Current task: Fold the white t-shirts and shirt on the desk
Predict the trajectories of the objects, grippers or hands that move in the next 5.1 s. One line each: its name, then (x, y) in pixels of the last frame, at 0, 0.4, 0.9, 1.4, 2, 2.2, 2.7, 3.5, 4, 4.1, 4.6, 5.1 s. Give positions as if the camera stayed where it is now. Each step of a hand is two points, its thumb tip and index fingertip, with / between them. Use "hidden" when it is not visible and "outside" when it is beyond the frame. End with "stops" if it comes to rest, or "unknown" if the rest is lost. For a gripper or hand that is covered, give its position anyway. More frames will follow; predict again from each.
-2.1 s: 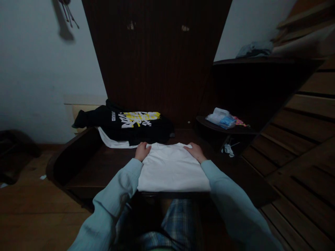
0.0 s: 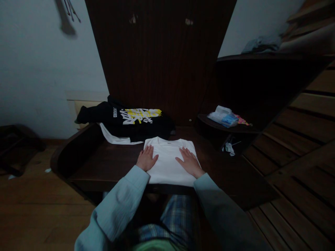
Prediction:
folded white t-shirt: (170, 161) (170, 161) (171, 162) (188, 155) (196, 150) (196, 144) (193, 138) (191, 136) stops
black t-shirt with white and yellow print: (136, 117) (136, 117) (136, 117) (136, 117) (136, 117) (136, 117) (136, 118) (133, 118) (133, 118) (133, 118) (133, 118) (143, 147)
left hand: (156, 155)/(154, 148) (170, 165)/(169, 157) (157, 161)/(156, 153) (176, 155)/(171, 147) (161, 148)/(163, 142) (156, 145)/(159, 137) (148, 139)/(145, 136) (137, 143)/(139, 139) (129, 142)/(133, 140) (128, 142)/(133, 140) (124, 137)/(127, 136) (132, 144)/(131, 140)
right hand: (177, 158)/(180, 149) (169, 166)/(167, 157) (183, 162)/(186, 153) (200, 157)/(201, 149) (183, 157)/(184, 150) (186, 150)/(186, 145) (179, 146)/(180, 142) (177, 141)/(177, 137) (160, 132)/(162, 129) (162, 129)/(163, 128) (166, 120)/(162, 120) (162, 153)/(165, 153)

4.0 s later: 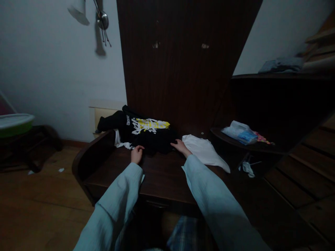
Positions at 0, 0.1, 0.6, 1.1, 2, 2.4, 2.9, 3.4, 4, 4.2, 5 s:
black t-shirt with white and yellow print: (147, 127) (147, 127) (147, 128) (154, 157) (156, 178) (167, 184) (169, 194) (170, 194) (168, 197) (168, 196) (173, 194)
left hand: (141, 150)/(145, 149) (140, 150)/(144, 149) (136, 145)/(139, 144) (144, 153)/(143, 149) (191, 194)/(189, 189) (167, 163)/(166, 158) (170, 163)/(172, 159) (167, 154)/(169, 156) (155, 166)/(154, 166) (150, 167)/(150, 165) (141, 165)/(137, 165)
right hand: (171, 143)/(173, 140) (173, 140)/(174, 139) (179, 131)/(175, 131) (173, 165)/(176, 166) (190, 175)/(187, 170) (194, 167)/(190, 163) (185, 164)/(181, 159) (185, 155)/(186, 152) (196, 150)/(200, 152) (198, 150)/(202, 151) (205, 149)/(205, 150)

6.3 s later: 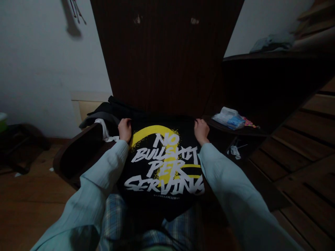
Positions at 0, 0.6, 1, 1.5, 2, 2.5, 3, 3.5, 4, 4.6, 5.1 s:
black t-shirt with white and yellow print: (164, 162) (163, 171) (165, 177) (160, 175) (164, 174) (163, 173) (164, 175) (163, 175) (162, 175) (164, 176) (165, 178)
left hand: (129, 123)/(132, 121) (154, 155)/(154, 148) (148, 158)/(150, 154) (117, 147)/(115, 148) (130, 139)/(129, 136) (142, 138)/(139, 140) (137, 135)/(138, 134) (136, 133)/(137, 130) (134, 131)/(135, 129) (135, 133)/(133, 136) (133, 138)/(134, 139)
right hand: (196, 122)/(195, 121) (166, 154)/(167, 146) (166, 162)/(167, 154) (164, 160)/(165, 151) (182, 137)/(181, 132) (183, 138)/(184, 137) (186, 136)/(186, 136) (184, 131)/(182, 132) (188, 127)/(184, 126) (191, 124)/(187, 125) (190, 130)/(189, 132)

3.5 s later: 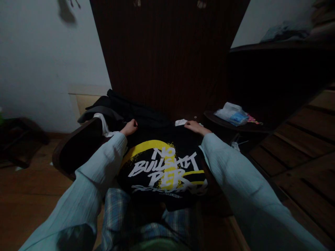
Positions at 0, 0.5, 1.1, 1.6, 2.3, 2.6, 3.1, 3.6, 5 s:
black t-shirt with white and yellow print: (164, 170) (163, 171) (165, 172) (165, 174) (161, 157) (162, 157) (161, 158) (161, 158) (164, 156)
left hand: (136, 128)/(138, 125) (135, 126)/(136, 125) (135, 128)/(133, 131) (134, 133)/(134, 134) (133, 114)/(131, 110) (141, 132)/(137, 123) (125, 163)/(119, 169) (129, 162)/(125, 164) (121, 159)/(118, 161)
right hand: (185, 127)/(184, 127) (190, 122)/(186, 122) (193, 120)/(189, 121) (192, 126)/(191, 127) (189, 115)/(188, 112) (179, 131)/(181, 123) (189, 165)/(195, 171) (194, 169)/(192, 164) (209, 163)/(213, 163)

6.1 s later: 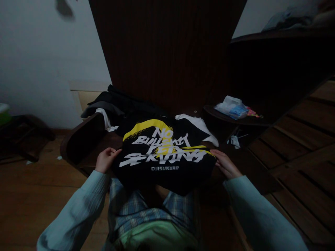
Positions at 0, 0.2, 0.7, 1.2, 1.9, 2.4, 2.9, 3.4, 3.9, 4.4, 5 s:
black t-shirt with white and yellow print: (164, 149) (164, 149) (164, 150) (164, 153) (164, 157) (162, 164) (162, 162) (158, 164) stops
left hand: (123, 150)/(116, 154) (125, 156)/(120, 157) (120, 159)/(116, 162) (134, 151)/(135, 148) (149, 144)/(150, 142) (152, 152)/(151, 147) (151, 136)/(149, 128) (123, 136)/(120, 132) (118, 138)/(113, 139) (117, 138)/(110, 139) (126, 158)/(123, 152)
right hand: (208, 151)/(208, 153) (207, 153)/(208, 157) (211, 161)/(213, 165) (199, 153)/(198, 150) (176, 147)/(174, 142) (170, 154)/(170, 147) (167, 125)/(167, 119) (153, 143)/(152, 136) (152, 144)/(152, 137) unknown

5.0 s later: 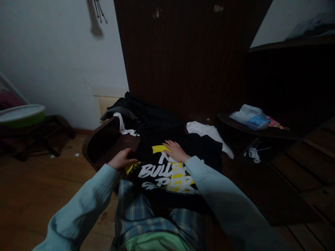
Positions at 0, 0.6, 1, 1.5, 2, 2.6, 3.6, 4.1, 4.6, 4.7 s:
left hand: (138, 161)/(135, 155) (134, 162)/(128, 147) (132, 160)/(132, 150) (130, 166)/(131, 169) (127, 164)/(129, 159) (129, 166)/(136, 161) (124, 160)/(127, 156) (127, 163)/(134, 161) (132, 163)/(132, 161) (132, 163)/(131, 161)

